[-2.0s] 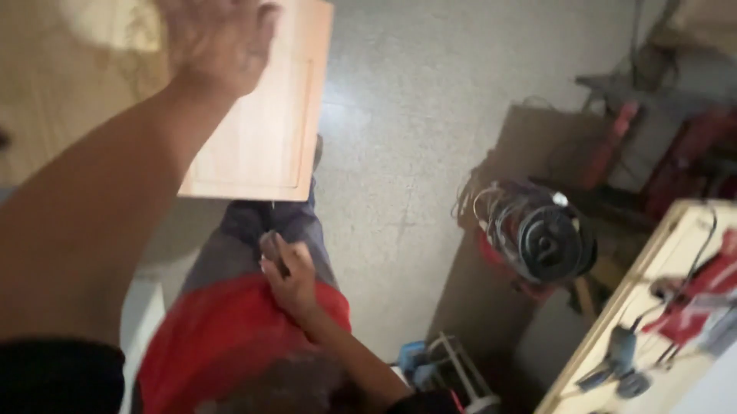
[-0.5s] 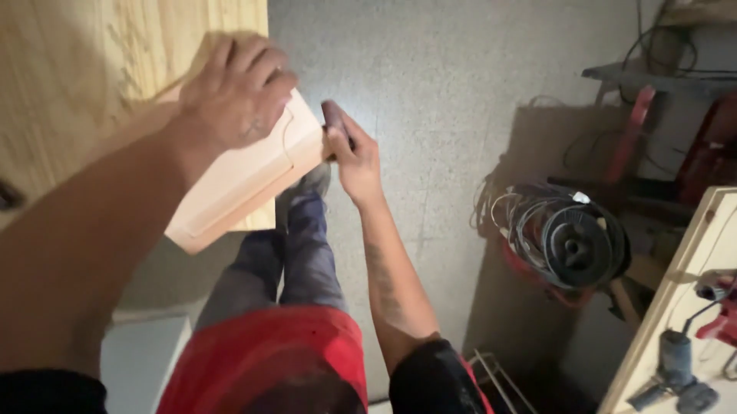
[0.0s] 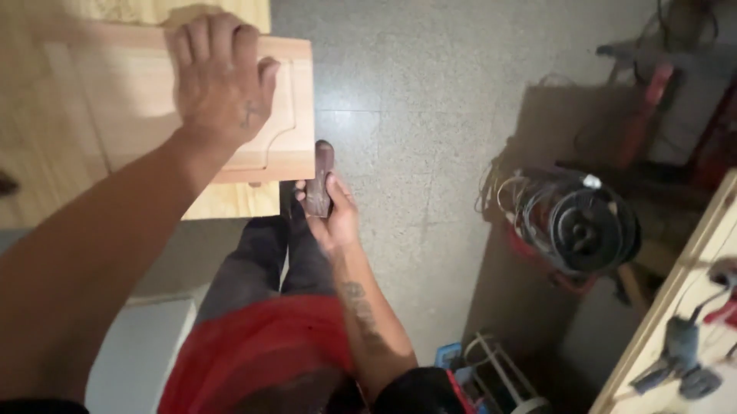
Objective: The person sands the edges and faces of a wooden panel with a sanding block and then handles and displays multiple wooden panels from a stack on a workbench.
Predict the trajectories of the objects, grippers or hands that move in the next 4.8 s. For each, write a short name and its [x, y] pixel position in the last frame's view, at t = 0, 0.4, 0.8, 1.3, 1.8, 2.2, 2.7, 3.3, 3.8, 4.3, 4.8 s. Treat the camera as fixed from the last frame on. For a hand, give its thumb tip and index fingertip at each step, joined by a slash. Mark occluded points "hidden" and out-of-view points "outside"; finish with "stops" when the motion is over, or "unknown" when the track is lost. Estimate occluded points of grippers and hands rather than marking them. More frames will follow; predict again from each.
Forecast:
light wooden panel with routed groove: [184, 106] [184, 113] [189, 98] [185, 120] [189, 119] [215, 136] [214, 140] [258, 114] [246, 87] [240, 73] [238, 84]
dark brown sanding block: [320, 178] [321, 180] [324, 135] [312, 30] [338, 236] [346, 152] [344, 142] [342, 196] [334, 57] [335, 3] [295, 98]
left hand: [269, 64]/[246, 46] [271, 67]/[247, 45] [275, 72]/[253, 47] [272, 67]/[250, 44] [296, 110]/[279, 73] [320, 150]/[302, 128] [319, 144]/[304, 132] [323, 135]/[334, 92] [280, 88]/[254, 22] [272, 87]/[251, 9] [257, 75]/[242, 12]
right hand: [328, 177]/[315, 168] [328, 164]/[318, 139] [326, 128]/[313, 121] [300, 49]/[321, 11] [330, 239]/[344, 215] [357, 155]/[344, 139] [337, 146]/[339, 125] [337, 194]/[337, 171] [313, 77]/[334, 47] [315, 22]/outside [281, 92]/[283, 67]

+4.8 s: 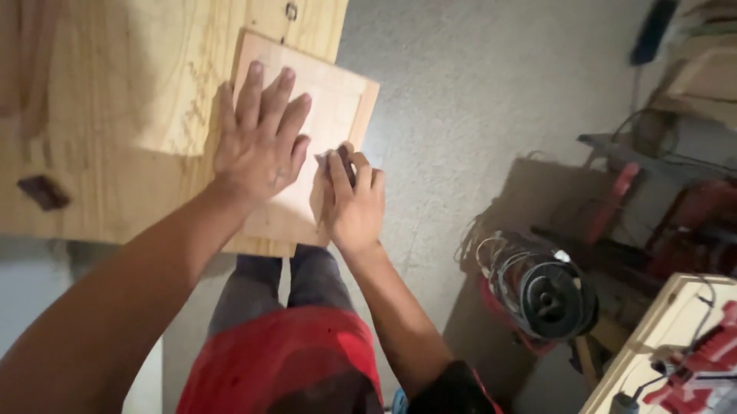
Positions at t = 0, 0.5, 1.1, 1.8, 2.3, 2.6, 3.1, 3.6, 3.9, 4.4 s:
dark brown sanding block: [341, 166] [338, 114] [331, 110] [336, 123] [343, 138] [337, 137] [342, 121] [339, 153] [336, 150] [337, 111]
right hand: [331, 159]/[337, 139] [327, 132]/[333, 113] [319, 128]/[329, 111] [324, 129]/[332, 109] [325, 140]/[332, 123] [325, 141]/[333, 122] [327, 135]/[334, 117] [318, 152]/[327, 128] [323, 154]/[330, 132] [326, 132]/[331, 107]

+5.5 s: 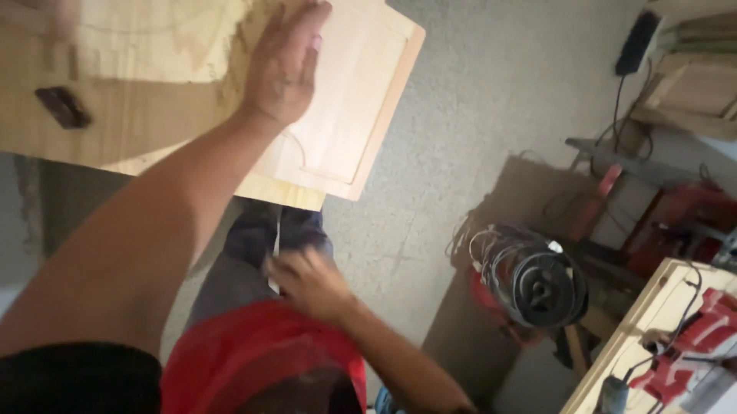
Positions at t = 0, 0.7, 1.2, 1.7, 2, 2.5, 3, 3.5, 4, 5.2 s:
light wooden panel with routed groove: [336, 90] [332, 92] [331, 75] [328, 79] [337, 81] [333, 83] [324, 82] [325, 72] [314, 82] [238, 279]
dark brown sanding block: [279, 271] [316, 198] [284, 165] [273, 150] [289, 141] [290, 254] [385, 215] [374, 190] [383, 195] hidden
left hand: [309, 35]/[321, 4] [282, 198]/[293, 124] [269, 181]/[286, 110] [266, 183]/[272, 102] [272, 180]/[284, 101] [271, 188]/[277, 107] [294, 297]/[315, 281] [370, 127]/[376, 82] [310, 242]/[301, 219] [250, 315]/[120, 177]
right hand: [278, 266]/[274, 257] [314, 204]/[306, 186] [290, 175]/[284, 158] [279, 160]/[276, 139] [291, 151]/[287, 128] [300, 257]/[293, 238] [397, 194]/[390, 182] [382, 174]/[364, 174] [350, 182]/[366, 184] [313, 343]/[301, 243]

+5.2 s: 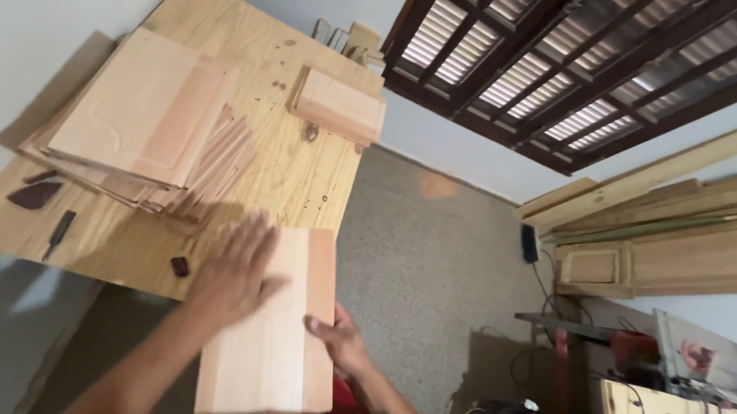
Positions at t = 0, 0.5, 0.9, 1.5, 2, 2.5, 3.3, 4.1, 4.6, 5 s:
light wooden panel with routed groove: [268, 328] [263, 339] [262, 326] [280, 278] [349, 279] [293, 265] [309, 290] [339, 236] [313, 154] [344, 184]
left hand: [294, 282]/[283, 228] [351, 307]/[369, 278] outside/[337, 366] [283, 397]/[295, 328] [286, 339]/[292, 312] [217, 327]/[237, 338] [228, 307]/[239, 317] [331, 214]/[310, 197] [303, 139]/[293, 138] [331, 167]/[319, 170]
right hand: [310, 318]/[306, 293] [277, 366]/[297, 322] [364, 338]/[306, 338] [335, 301]/[316, 287] [373, 319]/[383, 257] [281, 281]/[287, 237] [373, 276]/[408, 254] [412, 215]/[400, 222] [414, 173]/[392, 168] [421, 170]/[406, 173]

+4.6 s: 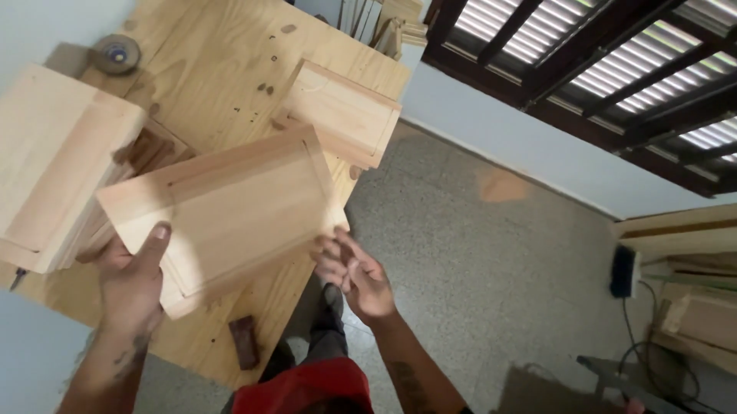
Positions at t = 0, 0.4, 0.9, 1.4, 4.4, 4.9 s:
light wooden panel with routed groove: [225, 219] [277, 252] [281, 240] [315, 227] [341, 114] [341, 111]
left hand: [164, 227]/[163, 217] [216, 257]/[214, 251] [233, 247]/[235, 241] [268, 215]/[266, 235] unknown
right hand: [354, 261]/[339, 238] [378, 247]/[366, 240] [384, 249]/[374, 240] [399, 246]/[391, 235] [359, 154]/[380, 137] [360, 165]/[380, 136]

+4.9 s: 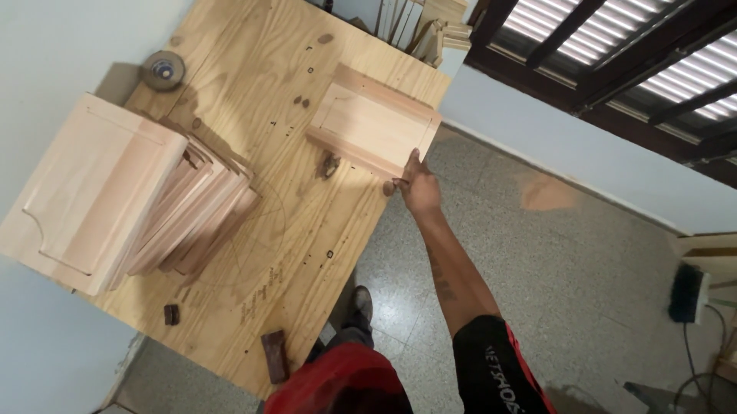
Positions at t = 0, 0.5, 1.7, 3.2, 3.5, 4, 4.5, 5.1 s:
dark brown sanding block: [275, 356] [275, 356] [276, 350] [332, 376] [323, 375] [324, 383] [324, 383] [328, 390]
pinkish wooden panel with routed groove: [92, 192] [92, 192] [121, 224] [268, 326] [264, 324] [272, 318] [255, 315] [258, 317]
right hand: [394, 180]/[417, 149] [374, 245]/[383, 229] [250, 373]/[273, 339] [325, 375]/[328, 364] [311, 368]/[322, 355] [310, 376]/[338, 363] [313, 377]/[341, 365] [327, 379]/[334, 373]

